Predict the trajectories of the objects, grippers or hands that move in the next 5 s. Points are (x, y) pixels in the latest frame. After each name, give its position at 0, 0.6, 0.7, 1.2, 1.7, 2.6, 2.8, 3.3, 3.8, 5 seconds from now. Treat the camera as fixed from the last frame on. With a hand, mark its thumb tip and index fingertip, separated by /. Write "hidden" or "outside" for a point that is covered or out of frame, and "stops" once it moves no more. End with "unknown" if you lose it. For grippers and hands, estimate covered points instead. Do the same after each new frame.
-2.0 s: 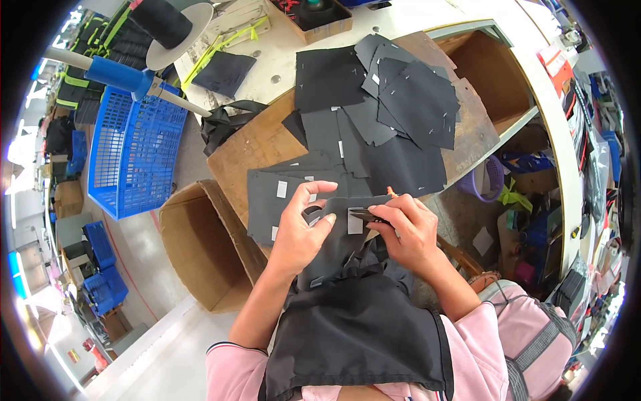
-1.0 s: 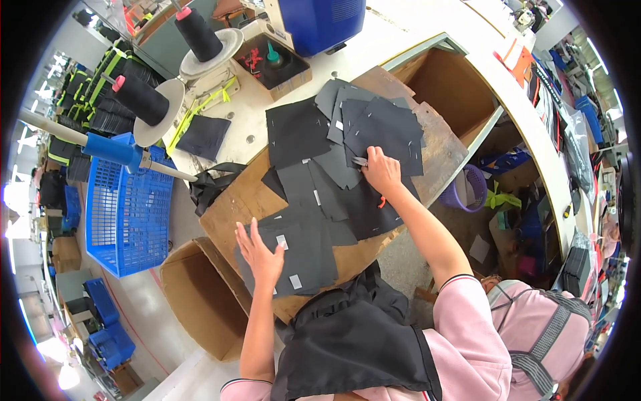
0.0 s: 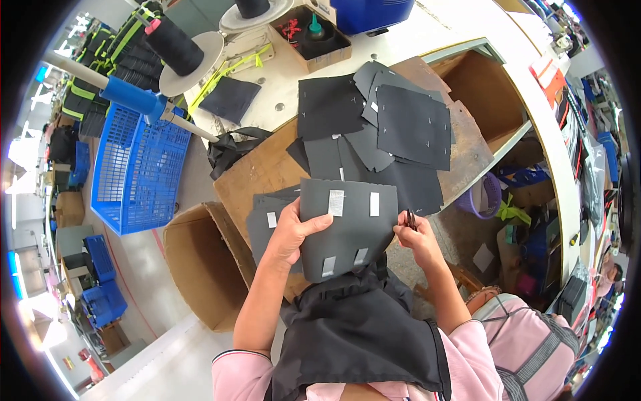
thread snips with orange ribbon: (411, 220) (372, 233) (369, 235) (376, 245) (393, 224) (358, 233) (360, 233) (378, 245) (388, 220) (360, 224)
dark gray fabric panel with white patches: (347, 227) (327, 250) (326, 254) (322, 259) (330, 248) (339, 252) (335, 254) (306, 217) (346, 226) (328, 235)
left hand: (333, 218)/(328, 198) (338, 233)/(336, 223) (339, 236)/(338, 227) (338, 243)/(339, 233) (334, 239)/(336, 232) (339, 235)/(337, 227) (339, 237)/(335, 230) (278, 200)/(277, 189) (259, 231)/(264, 198) (335, 227)/(329, 216)
right hand: (396, 227)/(402, 229) (365, 240)/(372, 218) (364, 244)/(369, 223) (375, 243)/(377, 231) (378, 231)/(381, 207) (362, 238)/(362, 221) (364, 240)/(362, 224) (365, 255)/(365, 241) (366, 221)/(364, 220) (348, 230)/(354, 205)

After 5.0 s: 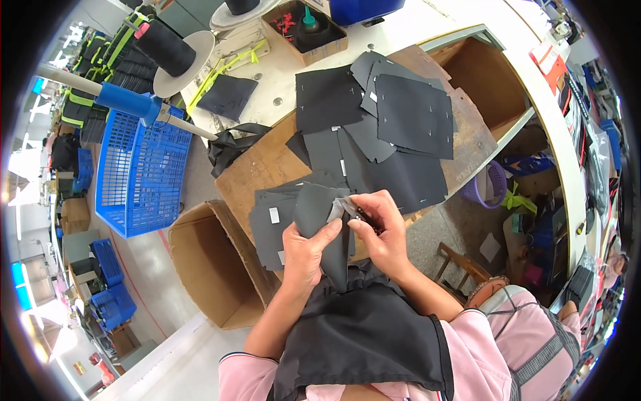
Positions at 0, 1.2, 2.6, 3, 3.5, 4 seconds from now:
thread snips with orange ribbon: (362, 216) (378, 217) (356, 233) stops
dark gray fabric panel with white patches: (324, 229) (333, 236) (339, 253) stops
left hand: (336, 220)/(330, 208) (338, 221)/(339, 217) (328, 235)/(328, 222) (333, 241)/(332, 229) stops
right hand: (350, 222)/(355, 196) (371, 224)/(374, 208) (364, 240)/(361, 221) (373, 238)/(364, 226) stops

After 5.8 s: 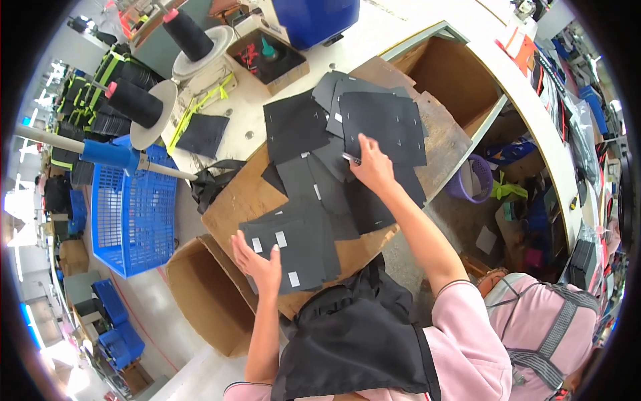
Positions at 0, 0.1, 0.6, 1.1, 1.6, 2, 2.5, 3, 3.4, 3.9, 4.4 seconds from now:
thread snips with orange ribbon: (352, 158) (348, 155) (406, 189) (390, 201) (349, 239) (345, 238) (359, 214) (363, 230) (342, 240) (352, 242) (358, 234)
dark gray fabric panel with white patches: (383, 127) (385, 128) (353, 211) (330, 242) (318, 257) (310, 263) (320, 248) (318, 254) (321, 263) stops
left hand: (276, 249)/(238, 233) (286, 243)/(251, 223) (313, 205)/(296, 174) (315, 229)/(312, 215) (314, 238)/(315, 228) (315, 245)/(314, 235) (309, 237)/(311, 232) (305, 236)/(306, 230) (309, 242)/(312, 237) (308, 245)/(312, 239) (315, 246)/(314, 238)
right hand: (354, 160)/(364, 138) (355, 156)/(358, 146) (387, 200)/(389, 203) (371, 215)/(376, 216) (349, 246)/(345, 227) (349, 246)/(347, 230) (349, 231)/(341, 217) (352, 239)/(360, 215) (350, 244)/(342, 229) (352, 248)/(349, 233) (349, 243)/(351, 224)

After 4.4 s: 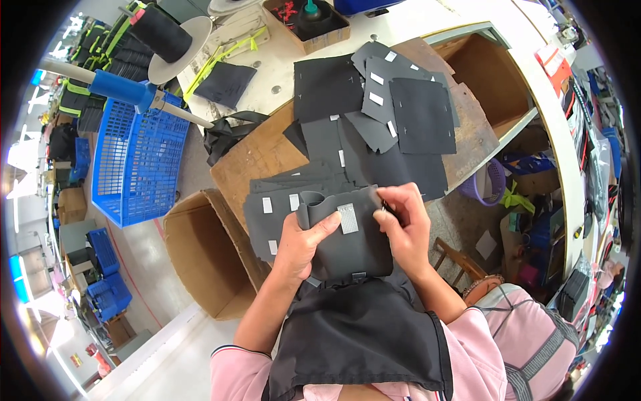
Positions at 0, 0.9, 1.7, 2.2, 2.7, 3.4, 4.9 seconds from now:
thread snips with orange ribbon: (386, 208) (396, 203) (381, 208) (375, 227) (373, 225) (372, 195) (377, 208)
dark gray fabric panel with white patches: (348, 235) (336, 224) (371, 225) (340, 236) (337, 242) (338, 242) (321, 238)
left hand: (340, 212)/(337, 204) (325, 205)/(322, 196) (352, 227)/(339, 171) (340, 214)/(331, 191) (343, 223)/(333, 195) (313, 217)/(326, 203) (304, 224)/(299, 204)
right hand: (374, 215)/(380, 195) (383, 208)/(387, 191) (364, 223)/(366, 221) (370, 233)/(375, 213) (374, 228)/(379, 212) (351, 206)/(350, 200) (376, 217)/(380, 205)

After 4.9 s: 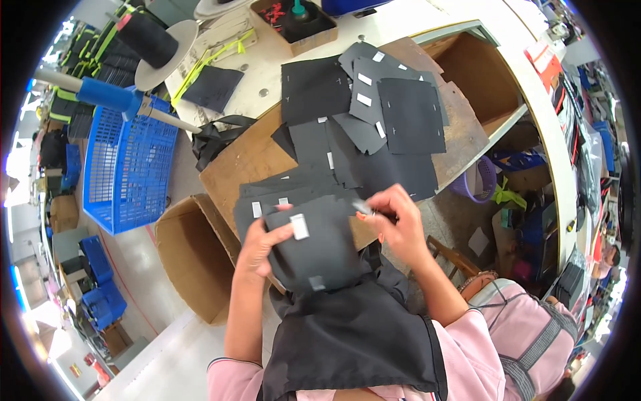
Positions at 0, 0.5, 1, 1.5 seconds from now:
thread snips with orange ribbon: (369, 211) (371, 139) (425, 183) (400, 184)
dark gray fabric panel with white patches: (312, 244) (266, 220) stops
dark gray fabric panel with white patches: (362, 134) (362, 120) (358, 193) (329, 224)
left hand: (294, 229)/(289, 208) (263, 201)/(231, 183) (317, 184)/(320, 176) (332, 232)/(329, 221)
right hand: (367, 220)/(371, 207) (376, 143)/(375, 131) (402, 187)/(401, 183) (388, 182)/(381, 170)

